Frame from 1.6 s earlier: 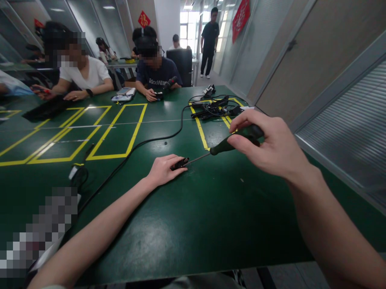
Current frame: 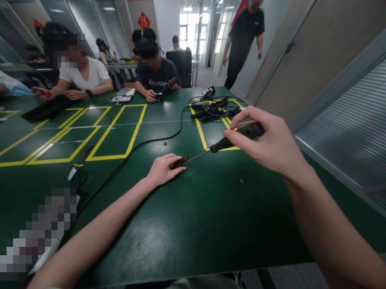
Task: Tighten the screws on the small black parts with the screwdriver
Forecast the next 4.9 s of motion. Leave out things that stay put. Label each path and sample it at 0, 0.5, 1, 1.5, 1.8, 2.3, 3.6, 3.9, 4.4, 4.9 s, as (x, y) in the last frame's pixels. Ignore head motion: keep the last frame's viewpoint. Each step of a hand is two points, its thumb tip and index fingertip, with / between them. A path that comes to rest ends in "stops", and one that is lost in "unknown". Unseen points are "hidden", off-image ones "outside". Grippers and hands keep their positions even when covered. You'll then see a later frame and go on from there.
screwdriver with dark green handle: (222, 144) (220, 143) (220, 144) (219, 145) (233, 140) (217, 153) (196, 171) stops
small black plastic cap: (182, 162) (181, 162) (181, 162) (181, 160) (182, 160) (183, 160) (190, 162) (190, 162) (191, 162) (189, 154)
black stem part with metal ring: (176, 165) (175, 165) (175, 164) (175, 164) (175, 163) (177, 163) (190, 169) (190, 170) (190, 169) (189, 166)
left hand: (185, 168)/(183, 161) (185, 168)/(183, 160) (187, 169)/(182, 161) (186, 167)/(183, 161) (186, 167)/(183, 164) (188, 168)/(184, 163) (191, 167)/(192, 162) (191, 166)/(192, 162) (190, 165)/(191, 161) (188, 159)/(189, 154)
right hand: (224, 134)/(232, 133) (223, 140)/(232, 131) (222, 132)/(234, 132) (223, 133)/(234, 134) (240, 120)/(249, 126) (225, 156)/(223, 151) (202, 189)/(192, 179) stops

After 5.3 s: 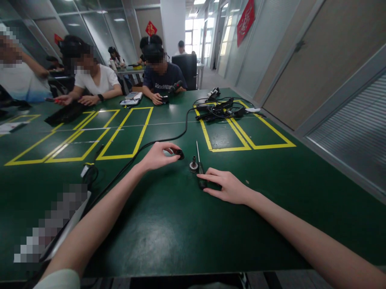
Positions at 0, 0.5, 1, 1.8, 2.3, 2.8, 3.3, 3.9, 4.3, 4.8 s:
small black plastic cap: (180, 154) (181, 164) (181, 166) (186, 167) (180, 163) (160, 150) (130, 141) (127, 143) (125, 145) (123, 147)
black stem part with metal ring: (194, 165) (194, 165) (194, 165) (194, 165) (187, 161) (166, 148) (136, 139) (129, 143) stops
left hand: (180, 157)/(181, 153) (180, 168)/(182, 164) (161, 172)/(167, 155) (197, 175)/(197, 162) (192, 171)/(187, 166) (172, 154)/(167, 152) (143, 141)/(138, 140) (137, 147)/(130, 147) (129, 155)/(125, 152) (122, 152)/(123, 150)
right hand: (204, 190)/(195, 178) (205, 189)/(195, 177) (208, 186)/(200, 176) (210, 181)/(205, 179) (210, 181)/(206, 180) (211, 178)/(207, 179) stops

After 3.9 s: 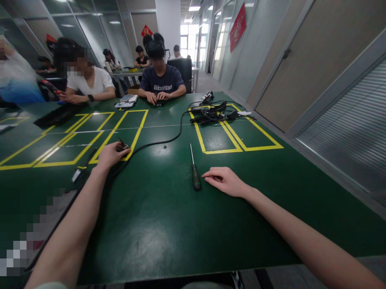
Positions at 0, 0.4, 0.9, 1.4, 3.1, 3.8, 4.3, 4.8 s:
small black plastic cap: (121, 146) (119, 148) (117, 150) (116, 135) (122, 143) hidden hidden (122, 144)
left hand: (131, 150)/(125, 150) (123, 158)/(119, 156) (116, 156)/(117, 153) (117, 139)/(117, 134) (123, 146)/(123, 140) unknown

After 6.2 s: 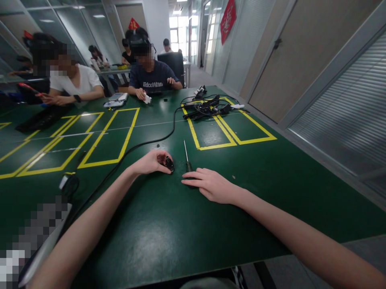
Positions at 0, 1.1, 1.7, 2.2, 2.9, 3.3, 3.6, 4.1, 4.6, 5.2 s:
screwdriver with dark green handle: (189, 167) (222, 133) (206, 135) (205, 135) (202, 137) (202, 139) (203, 139) (203, 139) (203, 136) (205, 128)
small black plastic cap: (169, 163) (183, 171) (183, 171) (183, 170) (183, 171) (183, 170) (183, 171) (183, 170) (182, 171) (182, 168)
black stem part with metal ring: (171, 168) (177, 171) (178, 171) (178, 170) stops
left hand: (172, 174)/(172, 165) (188, 185)/(184, 171) (189, 184)/(185, 171) (188, 182)/(184, 171) (189, 181)/(184, 171) (188, 180)/(185, 171) (188, 179)/(184, 171) (188, 180)/(184, 171) (187, 180)/(184, 172) (187, 175)/(186, 169)
right hand: (199, 186)/(181, 183) (254, 109)/(234, 101) (217, 117)/(208, 106) (223, 111)/(207, 100) (200, 126)/(205, 88) (203, 132)/(207, 104) (218, 121)/(207, 103) (203, 129)/(205, 104) (210, 123)/(208, 101) (214, 120)/(206, 92)

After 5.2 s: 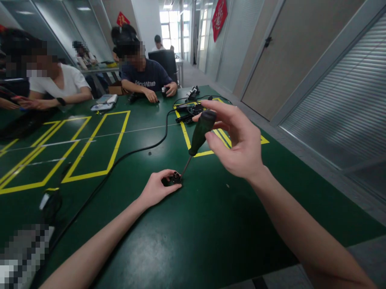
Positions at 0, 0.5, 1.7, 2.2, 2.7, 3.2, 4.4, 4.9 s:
screwdriver with dark green handle: (196, 144) (194, 142) (186, 148) (186, 149) (188, 146) (188, 148) (186, 151) (188, 152)
right hand: (205, 136)/(195, 108) (199, 139)/(194, 110) (191, 145)/(191, 106) (186, 147)/(193, 108) (191, 144)/(193, 106) (197, 145)/(194, 107) (191, 149)/(193, 110) (199, 144)/(194, 112)

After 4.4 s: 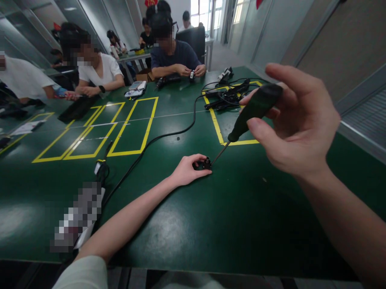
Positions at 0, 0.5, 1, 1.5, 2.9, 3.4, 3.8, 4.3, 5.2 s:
screwdriver with dark green handle: (239, 128) (243, 129) (241, 128) (241, 132) (243, 129) (242, 129) (253, 132) (273, 128) (250, 133)
right hand: (242, 128)/(268, 72) (256, 122)/(268, 75) (246, 125)/(260, 79) (243, 127)/(266, 75) (255, 121)/(274, 69) (241, 133)/(259, 79) (244, 137)/(274, 82) unknown

